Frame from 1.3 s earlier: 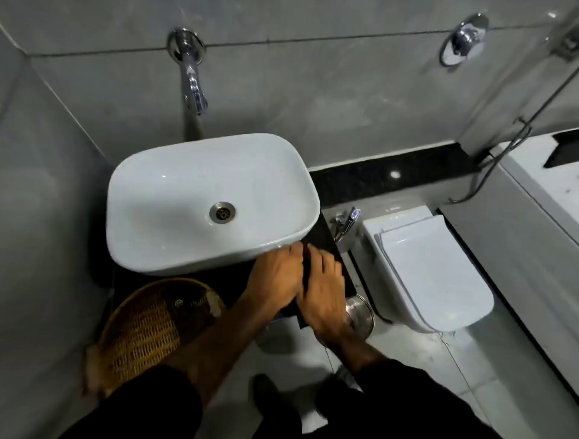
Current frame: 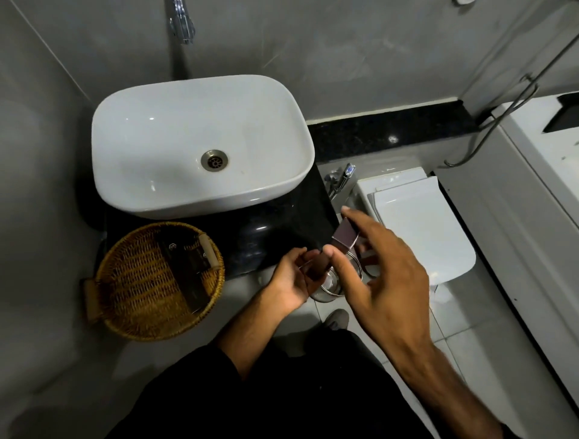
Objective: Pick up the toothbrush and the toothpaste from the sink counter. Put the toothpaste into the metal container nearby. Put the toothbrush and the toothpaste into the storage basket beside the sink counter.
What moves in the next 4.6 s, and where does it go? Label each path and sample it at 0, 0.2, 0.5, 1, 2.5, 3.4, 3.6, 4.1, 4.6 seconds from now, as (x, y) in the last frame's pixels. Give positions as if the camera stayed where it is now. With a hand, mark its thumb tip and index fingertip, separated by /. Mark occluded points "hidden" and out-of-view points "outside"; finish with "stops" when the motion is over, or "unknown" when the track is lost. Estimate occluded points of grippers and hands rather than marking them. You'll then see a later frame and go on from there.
long dark brown box: (333, 247) (336, 244) (354, 239) (507, 191) (362, 248) hidden hidden hidden hidden
white toothbrush: hidden hidden hidden (336, 235) (329, 285) (160, 283) (158, 281) stops
small red and blue toothpaste tube: hidden hidden hidden (337, 255) (284, 226) (129, 273) (131, 270) (142, 267) hidden
left hand: (308, 254)/(317, 258) (316, 253)/(327, 258) (327, 256)/(341, 258) (340, 248)/(342, 250) (264, 212)/(285, 238) (126, 276)/(107, 275) (136, 277)/(134, 276) (137, 267)/(132, 264) (155, 272)/(139, 262)
right hand: (330, 251)/(352, 207) (337, 243)/(359, 193) (362, 238)/(385, 191) outside (302, 261)/(288, 268) (158, 269)/(161, 266) (161, 270)/(162, 264) (160, 265)/(159, 258) (165, 294)/(162, 291)

